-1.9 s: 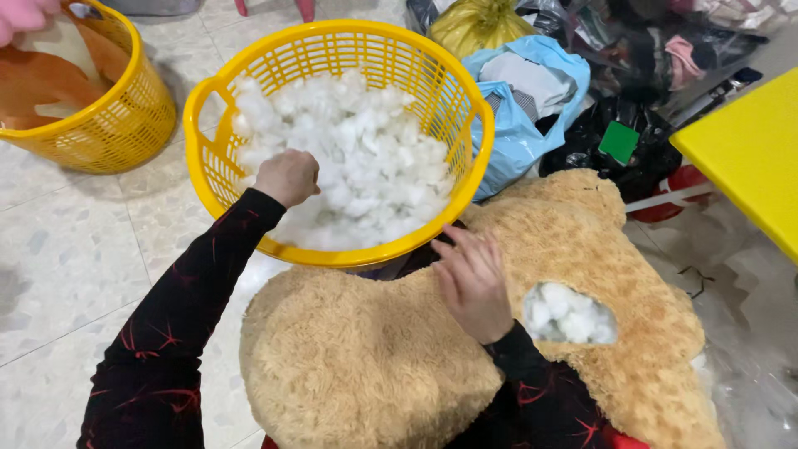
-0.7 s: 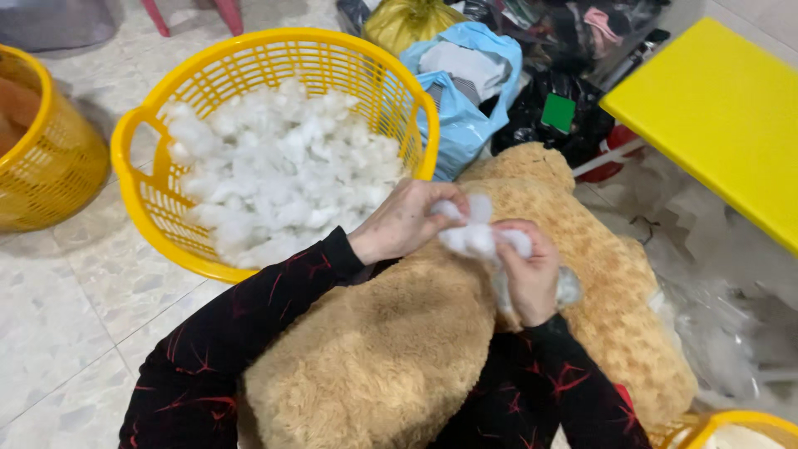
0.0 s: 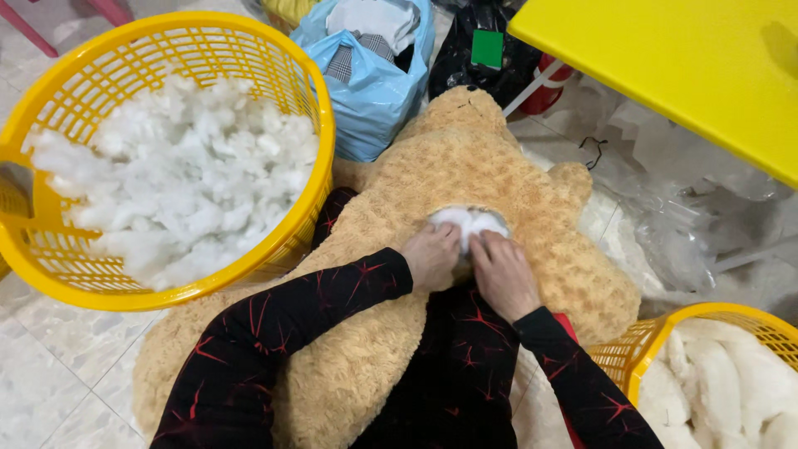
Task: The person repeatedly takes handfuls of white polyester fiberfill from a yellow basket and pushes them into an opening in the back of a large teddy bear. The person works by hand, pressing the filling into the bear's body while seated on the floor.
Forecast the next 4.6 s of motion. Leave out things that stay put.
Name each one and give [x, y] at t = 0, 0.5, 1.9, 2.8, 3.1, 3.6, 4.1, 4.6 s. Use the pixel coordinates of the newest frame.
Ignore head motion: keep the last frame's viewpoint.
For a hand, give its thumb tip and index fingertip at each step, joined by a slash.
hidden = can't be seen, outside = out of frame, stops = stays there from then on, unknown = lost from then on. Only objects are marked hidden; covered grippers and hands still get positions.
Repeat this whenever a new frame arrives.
handful of white fiberfill: hidden hidden [183, 172] [337, 176] [441, 206] [473, 236] [454, 241] [467, 235]
left hand: [448, 268]/[448, 244] [441, 273]/[436, 244] [206, 192]/[207, 191] [313, 158]/[329, 149] [436, 198]/[448, 178] [459, 270]/[476, 229] [426, 256]/[427, 227] [446, 269]/[443, 238]
right hand: [479, 265]/[474, 238] [469, 267]/[480, 241] [293, 227]/[281, 193] [367, 182]/[365, 151] [462, 204]/[460, 194] [490, 262]/[487, 242] [448, 275]/[466, 250] [476, 270]/[476, 256]

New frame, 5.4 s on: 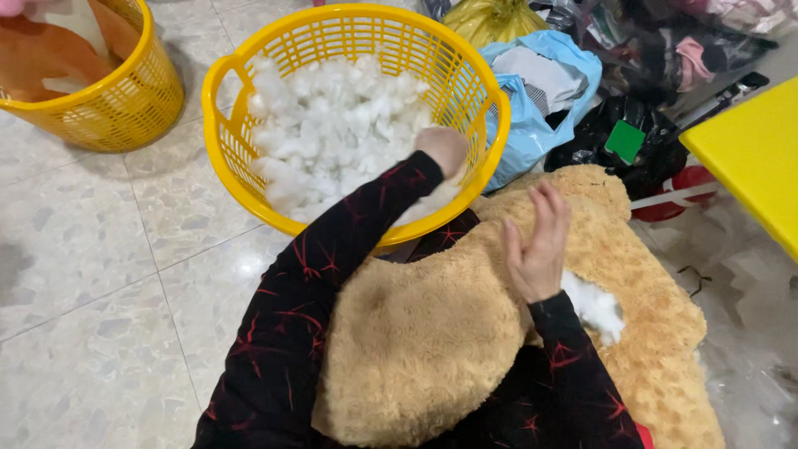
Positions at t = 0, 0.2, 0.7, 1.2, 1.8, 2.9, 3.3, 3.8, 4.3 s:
handful of white fiberfill: hidden hidden [442, 163] [673, 291] [579, 312] [577, 311] [586, 302] hidden hidden
left hand: [459, 156]/[457, 157] [384, 192]/[381, 182] [428, 164]/[420, 164] [655, 283]/[656, 279] [552, 332]/[556, 298] [548, 317]/[566, 287] [545, 335]/[561, 308] [557, 319]/[554, 295] [551, 351]/[556, 317]
right hand: [506, 219]/[531, 191] [449, 202]/[465, 172] [494, 222]/[515, 191] [672, 312]/[675, 304] [574, 338]/[594, 314] [584, 330]/[605, 305] [569, 342]/[586, 312] [580, 318]/[593, 300] [577, 352]/[590, 331]

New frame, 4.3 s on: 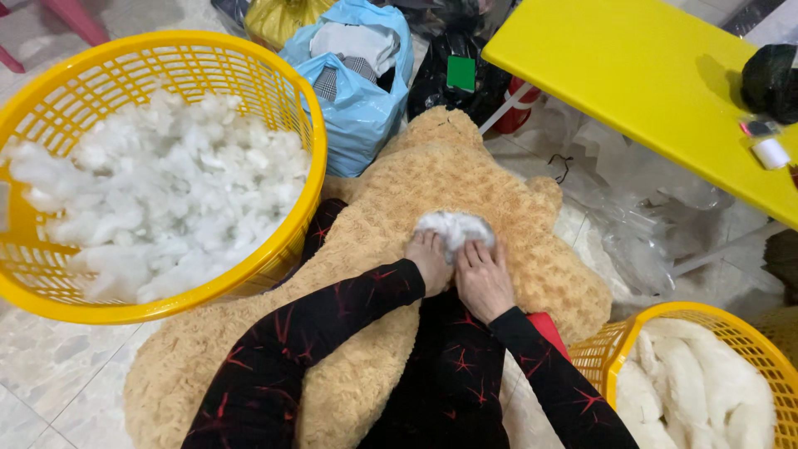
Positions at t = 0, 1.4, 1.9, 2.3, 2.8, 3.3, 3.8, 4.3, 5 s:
handful of white fiberfill: hidden hidden hidden hidden hidden hidden [231, 154] [407, 150] [452, 240]
left hand: [446, 276]/[441, 244] [447, 212]/[445, 167] [411, 193]/[431, 147] [427, 218]/[440, 161] [348, 143]/[337, 111] [251, 175]/[261, 160] [217, 155]/[216, 147] [391, 159]/[391, 149] [441, 278]/[438, 261]
right hand: [459, 267]/[462, 243] [440, 219]/[451, 173] [458, 198]/[458, 154] [441, 233]/[457, 183] [418, 218]/[423, 169] [271, 166]/[262, 123] [246, 167]/[249, 113] [419, 159]/[421, 148] [457, 271]/[452, 269]

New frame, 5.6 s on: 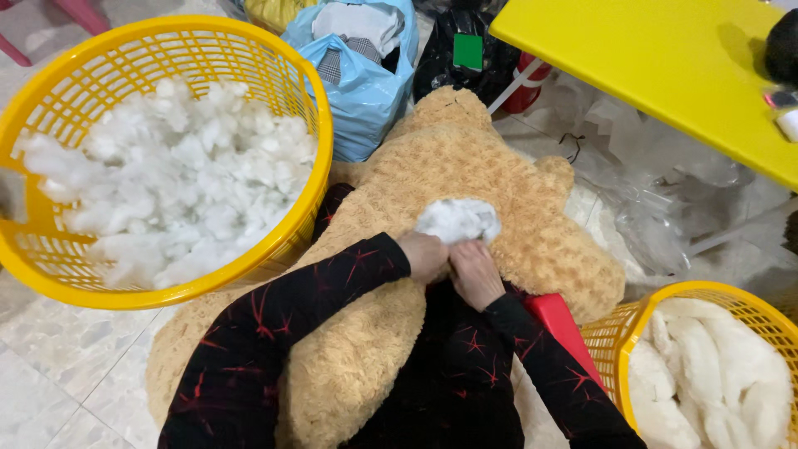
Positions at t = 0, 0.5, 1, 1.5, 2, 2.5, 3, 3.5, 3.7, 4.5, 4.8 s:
handful of white fiberfill: hidden hidden hidden hidden hidden hidden [239, 121] [248, 127] [264, 123] [482, 212] [464, 222]
left hand: [440, 270]/[431, 265] [435, 257]/[440, 247] [433, 277]/[435, 261] [431, 252]/[431, 255] [425, 204]/[428, 201] [233, 138]/[245, 136] [242, 126]/[240, 125] [257, 147]/[241, 99] [257, 130]/[256, 123] [462, 215]/[461, 205] [429, 226]/[449, 208]
right hand: [452, 269]/[448, 256] [442, 276]/[447, 263] [440, 279]/[441, 266] [462, 265]/[454, 257] [438, 240]/[433, 228] [273, 164]/[274, 154] [267, 142]/[264, 118] [269, 143]/[271, 129] [276, 138]/[284, 116] [493, 209]/[503, 206] [479, 246]/[474, 223]

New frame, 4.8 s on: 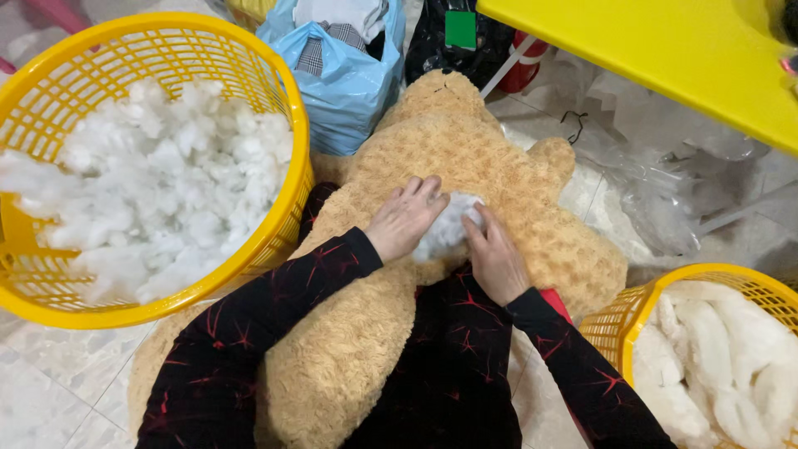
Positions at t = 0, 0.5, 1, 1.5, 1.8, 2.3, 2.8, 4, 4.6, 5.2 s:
handful of white fiberfill: hidden hidden hidden hidden hidden [211, 153] [384, 143] [446, 212] hidden hidden
left hand: [418, 224]/[437, 205] [430, 234]/[426, 226] [391, 211]/[404, 206] [227, 154]/[229, 143] [273, 196]/[273, 155] [203, 150]/[194, 141] [354, 136]/[359, 122] [431, 244]/[437, 222] [446, 253]/[445, 248] [446, 239]/[450, 238]
right hand: [471, 242]/[465, 219] [441, 265]/[440, 243] [427, 262]/[429, 244] [254, 212]/[254, 194] [247, 192]/[250, 186] [245, 189]/[240, 159] [413, 145]/[415, 136] [451, 252]/[450, 229] [457, 249]/[453, 244] [458, 252]/[440, 224]

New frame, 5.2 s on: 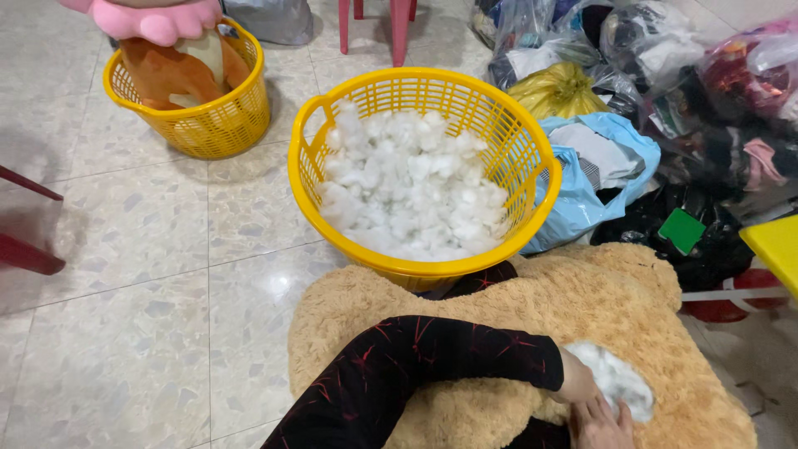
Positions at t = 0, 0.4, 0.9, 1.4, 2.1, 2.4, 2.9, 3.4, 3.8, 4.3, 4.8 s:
handful of white fiberfill: hidden hidden hidden hidden [485, 175] [481, 190] [489, 190] [614, 256] [679, 385] [603, 368] [589, 381]
left hand: [568, 398]/[570, 399] [589, 395]/[593, 385] [461, 189]/[464, 189] [430, 218]/[430, 215] [469, 189]/[474, 170] [467, 186]/[472, 181] [468, 177]/[467, 165] [622, 248]/[618, 227] [672, 342]/[660, 324] [563, 413]/[584, 377] [555, 397]/[562, 361]
right hand: [571, 419]/[571, 380] [568, 416]/[577, 399] [541, 290]/[551, 271] [461, 226]/[465, 219] [485, 215]/[518, 190] [486, 216]/[523, 179] [505, 223]/[515, 208] [616, 263]/[646, 246] [704, 405]/[721, 406] [606, 427]/[606, 392] [602, 411]/[608, 387]

